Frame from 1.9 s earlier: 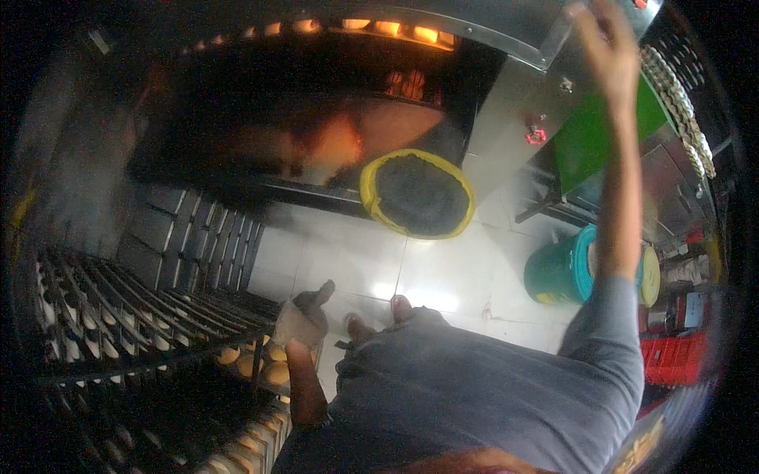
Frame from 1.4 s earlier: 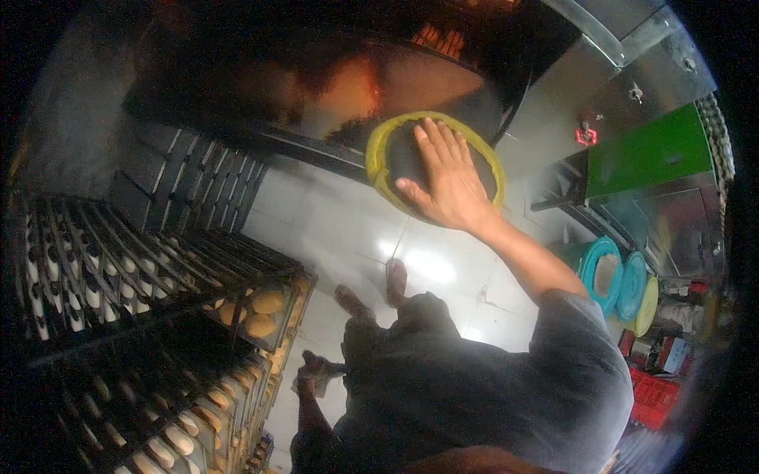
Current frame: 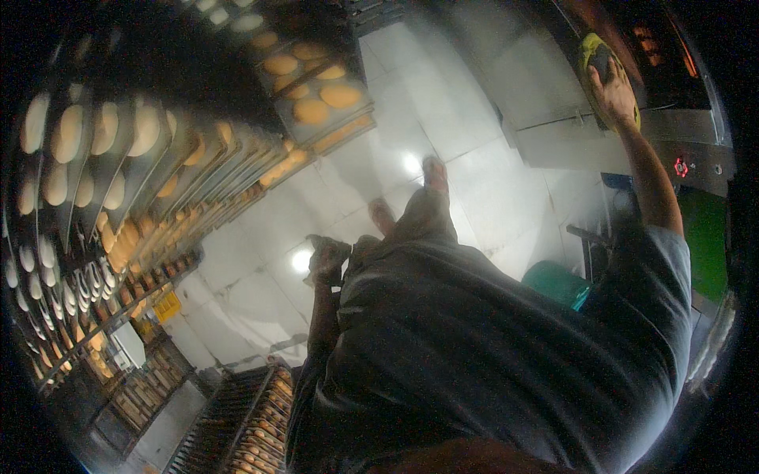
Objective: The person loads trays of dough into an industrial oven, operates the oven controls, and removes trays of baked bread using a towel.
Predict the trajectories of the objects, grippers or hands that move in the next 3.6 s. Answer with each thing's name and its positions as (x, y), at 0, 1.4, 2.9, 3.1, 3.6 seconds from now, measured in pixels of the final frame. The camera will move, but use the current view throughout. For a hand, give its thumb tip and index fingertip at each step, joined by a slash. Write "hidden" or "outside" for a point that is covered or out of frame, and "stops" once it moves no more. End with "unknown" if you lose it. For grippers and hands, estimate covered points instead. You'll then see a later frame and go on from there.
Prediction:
gray-brown towel: (326, 258) (327, 252) (334, 173) (341, 175) (339, 193)
left hand: (346, 256)/(335, 247) (343, 252)/(338, 245) (370, 161)/(362, 154) (368, 162)/(362, 153) (351, 192)/(349, 181)
right hand: (591, 68)/(614, 57) (573, 56)/(599, 44) unknown

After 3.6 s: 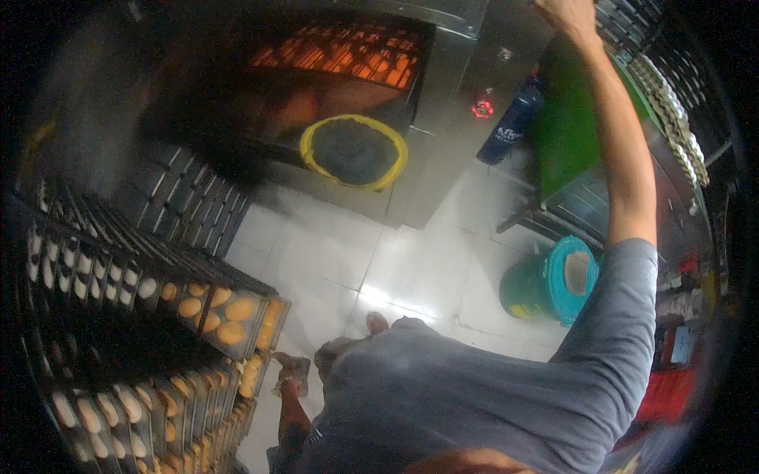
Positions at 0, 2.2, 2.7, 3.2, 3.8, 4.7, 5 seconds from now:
gray-brown towel: (292, 372) (295, 368) (301, 360) (282, 334) (162, 302) (66, 264) (74, 266)
left hand: (299, 366)/(293, 358) (304, 371)/(297, 367) (309, 354)/(305, 357) (262, 333)/(271, 328) (157, 318)/(165, 308) (47, 243)/(50, 235) (57, 248)/(60, 239)

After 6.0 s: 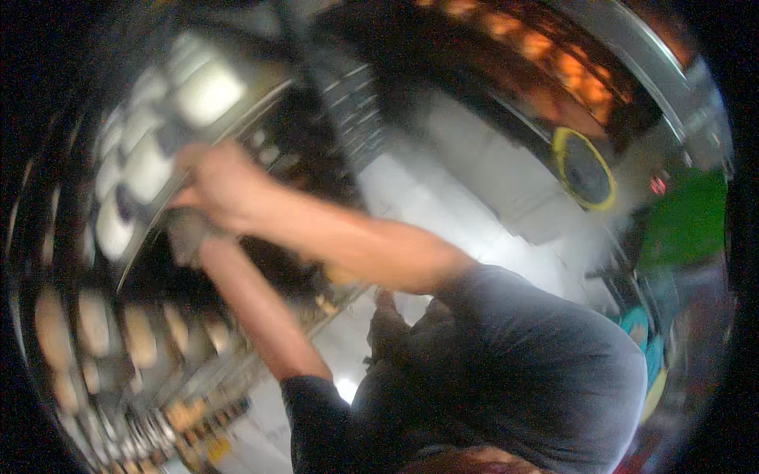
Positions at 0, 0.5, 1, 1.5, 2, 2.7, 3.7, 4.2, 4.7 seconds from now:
gray-brown towel: (190, 235) (331, 359) outside (452, 430) (449, 341) (386, 255) (429, 92) (431, 40) (472, 21)
metal tray of filled dough rolls: (160, 136) (341, 447) (547, 420) (625, 281) (618, 182) (603, 112) (623, 102) stops
metal tray of filled dough rolls: (223, 126) (254, 245) (358, 439) (484, 345) (488, 228) (441, 150) (469, 38) (463, 7) outside
left hand: (182, 183)/(189, 170) (278, 329)/(288, 306) outside/(383, 464) (433, 406)/(442, 414) (461, 309)/(454, 311) (419, 230)/(395, 214) (456, 84)/(439, 71) (444, 30)/(434, 26) (478, 9)/(475, 9)
right hand: (184, 148)/(174, 138) (447, 383)/(424, 386) (644, 402)/(644, 393) (667, 329)/(672, 292) (639, 230)/(635, 203) (603, 143)/(592, 138) (539, 97)/(542, 86) (505, 56)/(508, 48) (499, 24)/(504, 28)

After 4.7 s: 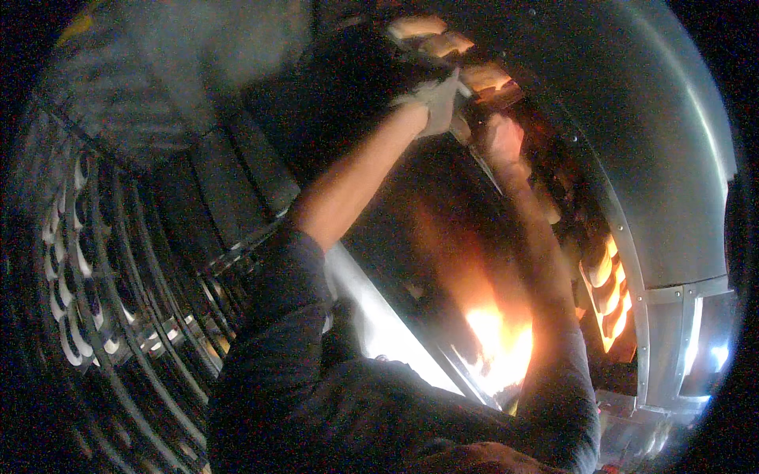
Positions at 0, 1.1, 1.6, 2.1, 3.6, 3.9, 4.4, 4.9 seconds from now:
gray-brown towel: (434, 104) (515, 260) (557, 260) (557, 354) outside outside outside outside
metal tray of thirteen dough rolls: hidden hidden hidden hidden (86, 266) (84, 280) (122, 401) (163, 452)
metal tray of purple-filled dough rolls: hidden hidden hidden hidden (119, 332) (119, 332) (160, 411) (204, 452)
left hand: (450, 88)/(444, 82) (538, 274)/(532, 263) (564, 276)/(567, 263) (572, 349)/(573, 339) outside outside outside outside
right hand: (478, 120)/(482, 125) (520, 356)/(527, 348) (546, 450)/(552, 437) (497, 472)/(500, 459) (107, 257)/(104, 237) (102, 277)/(104, 253) (166, 419)/(174, 400) (226, 469)/(228, 457)

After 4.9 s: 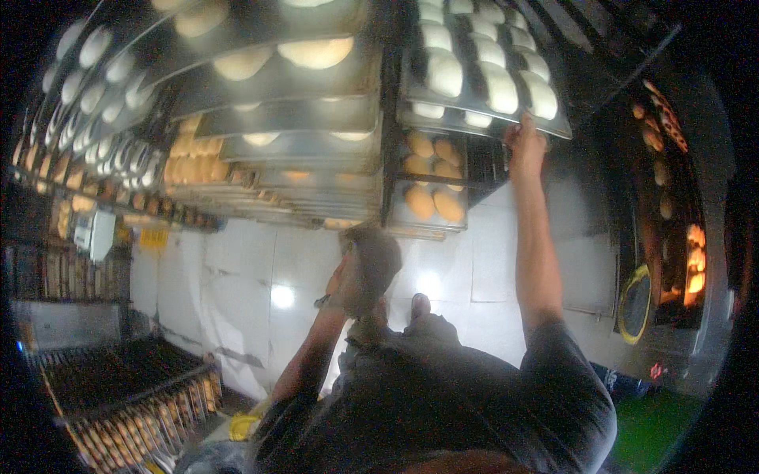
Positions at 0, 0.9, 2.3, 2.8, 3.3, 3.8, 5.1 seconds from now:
gray-brown towel: (368, 267) (383, 230) (310, 344) (483, 263) (619, 171) (645, 155) (648, 174)
metal tray of thirteen dough rolls: (480, 62) (495, 123) (510, 272) (625, 262) (668, 200) (669, 170) (691, 196)
metal tray of purple-filled dough rolls: (457, 116) hidden (432, 65) stops
left hand: (360, 260)/(369, 248) (419, 228)/(404, 208) (334, 320)/(326, 302) (508, 268)/(503, 245) (637, 184)/(631, 159) (659, 168)/(659, 149) (651, 190)/(655, 185)
right hand: (525, 114)/(517, 121) (532, 178)/(520, 187) (556, 379)/(543, 378) (633, 347)/(625, 345) (667, 262)/(660, 260) (668, 227)/(665, 224) (649, 254)/(644, 247)

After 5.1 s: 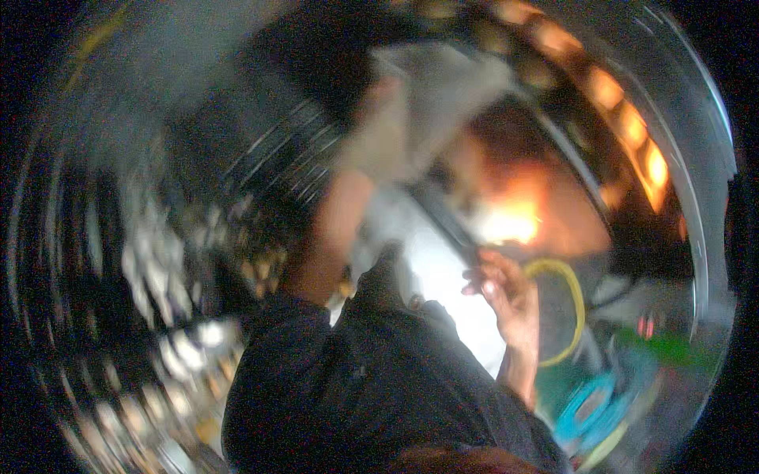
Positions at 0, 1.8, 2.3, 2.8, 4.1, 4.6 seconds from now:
gray-brown towel: (421, 107) (340, 357) (338, 361) (338, 365) (338, 367) (334, 374)
left hand: (446, 125)/(450, 104) (352, 346)/(348, 344) (346, 357)/(341, 355) (347, 362)/(347, 359) (342, 368)/(342, 363) (345, 371)/(342, 367)

